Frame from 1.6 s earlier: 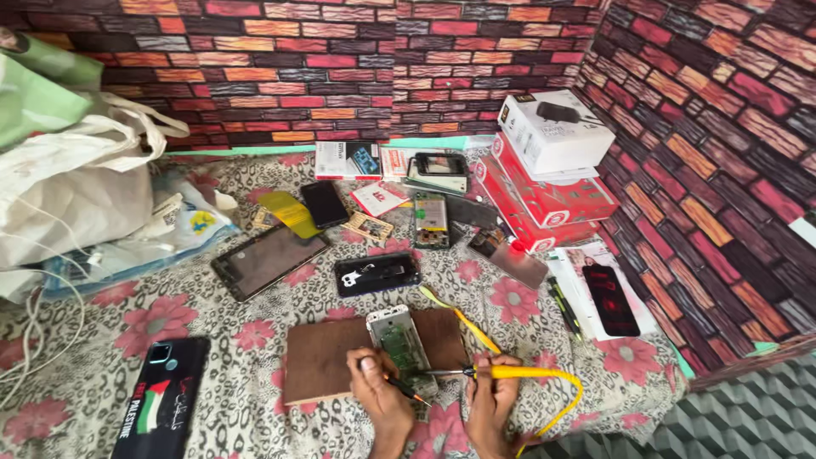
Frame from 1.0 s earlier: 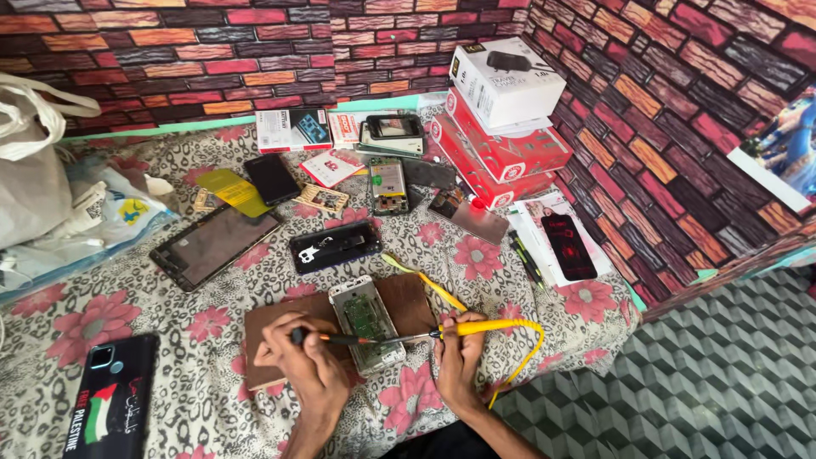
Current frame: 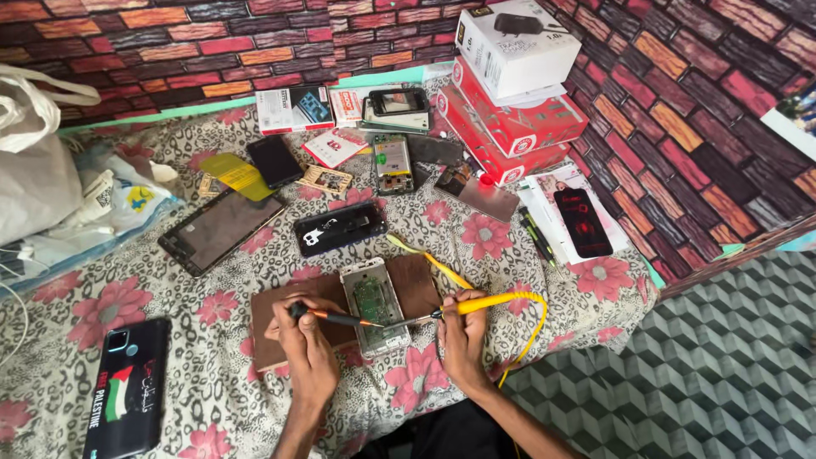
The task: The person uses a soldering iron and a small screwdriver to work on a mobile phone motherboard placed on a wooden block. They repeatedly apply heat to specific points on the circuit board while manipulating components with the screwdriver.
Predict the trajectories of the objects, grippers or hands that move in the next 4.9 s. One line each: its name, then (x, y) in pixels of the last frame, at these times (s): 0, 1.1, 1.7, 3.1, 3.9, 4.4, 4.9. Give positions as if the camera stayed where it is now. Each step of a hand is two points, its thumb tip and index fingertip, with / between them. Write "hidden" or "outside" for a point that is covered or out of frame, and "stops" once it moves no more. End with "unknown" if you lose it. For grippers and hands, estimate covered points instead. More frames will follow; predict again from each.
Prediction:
left hand: (308, 313)/(317, 309) (321, 311)/(323, 301) stops
right hand: (450, 301)/(457, 303) (459, 298)/(463, 301) (451, 303)/(459, 302) (454, 308)/(464, 308) (465, 304)/(473, 308) stops

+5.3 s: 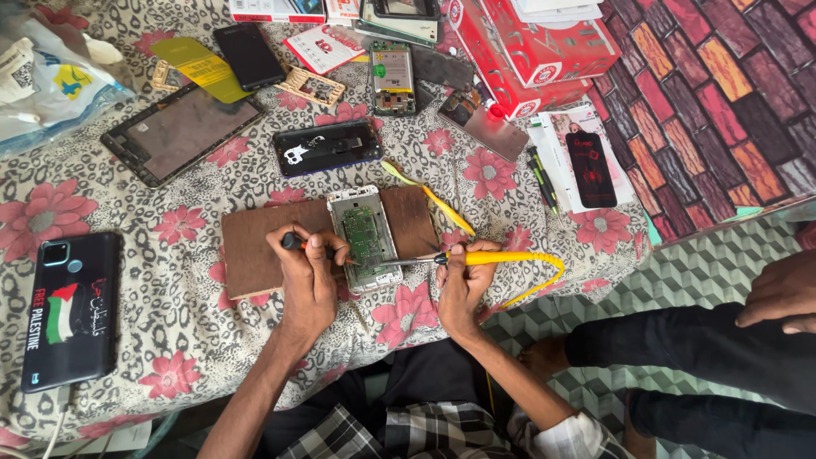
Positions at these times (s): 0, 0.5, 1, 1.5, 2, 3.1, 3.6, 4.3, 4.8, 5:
left hand: (314, 237)/(311, 241) (313, 237)/(311, 242) (312, 238)/(310, 241) (315, 244)/(310, 247) (310, 242)/(309, 226) (323, 244)/(312, 235) (326, 247)/(296, 221) (325, 251)/(311, 245) stops

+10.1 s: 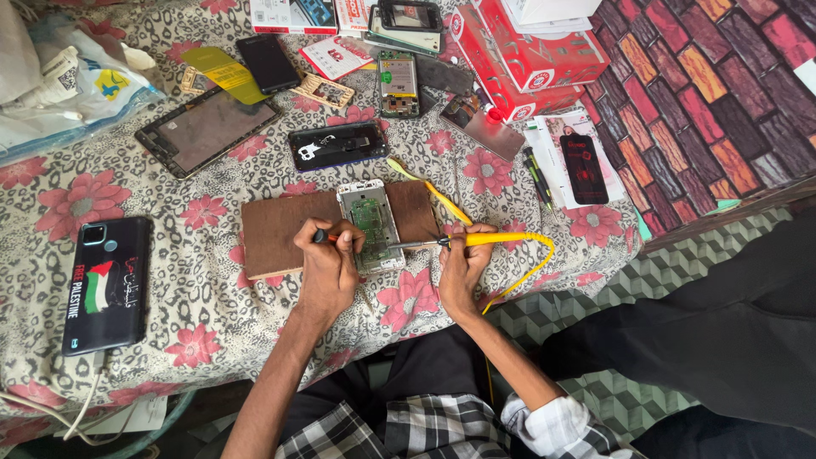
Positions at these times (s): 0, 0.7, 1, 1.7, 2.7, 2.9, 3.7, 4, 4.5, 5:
small black and orange screwdriver: (337, 238) (337, 239) (339, 242) (340, 241) (330, 246) (323, 238) (318, 223) (319, 223) (325, 227) (315, 222)
left hand: (347, 232)/(332, 234) (345, 235)/(330, 237) (347, 235)/(332, 240) (350, 234)/(333, 238) (338, 243)/(324, 246) (333, 237)/(317, 230) (326, 218)/(312, 206) (325, 216)/(312, 205) (332, 217)/(319, 207) (319, 214)/(307, 204)

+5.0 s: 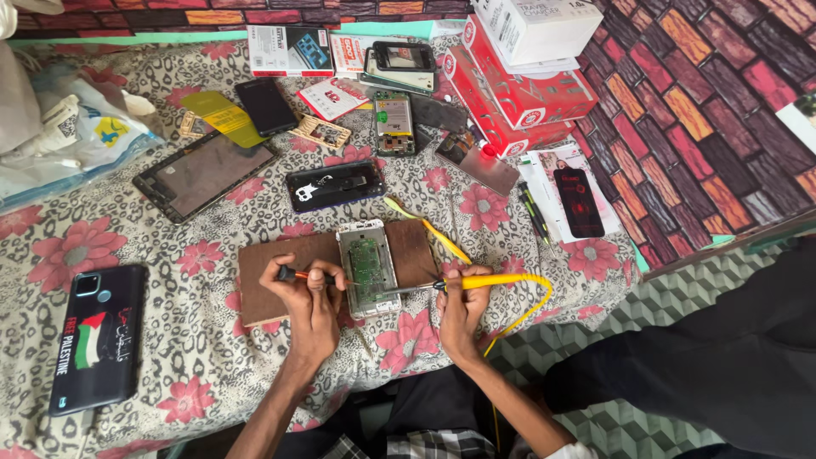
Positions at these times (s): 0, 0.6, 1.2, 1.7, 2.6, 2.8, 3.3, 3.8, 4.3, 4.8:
left hand: (316, 269)/(303, 258) (323, 268)/(312, 255) (325, 280)/(315, 266) stops

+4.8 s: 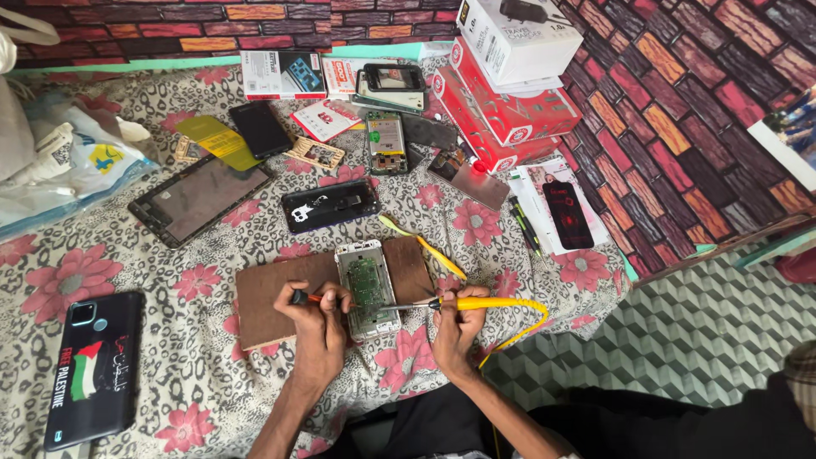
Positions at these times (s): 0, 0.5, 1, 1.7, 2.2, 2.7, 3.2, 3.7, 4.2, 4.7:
yellow soldering iron: (456, 303) (454, 303) (459, 302) (444, 295) (444, 293) (445, 304) (452, 304) (456, 300) stops
left hand: (328, 293)/(315, 287) (329, 292)/(316, 286) (327, 295)/(314, 290) (332, 297)/(320, 293) (334, 300)/(322, 295) (332, 293)/(319, 290) (329, 292)/(317, 289) (331, 293)/(318, 287) (335, 293)/(323, 291) (304, 293)/(296, 287)
right hand: (446, 295)/(460, 298) (446, 296)/(458, 298) (451, 291)/(461, 295) (436, 291)/(446, 291) (437, 289)/(444, 289) (436, 299)/(447, 301) (444, 297)/(454, 298) (448, 293)/(459, 295) stops

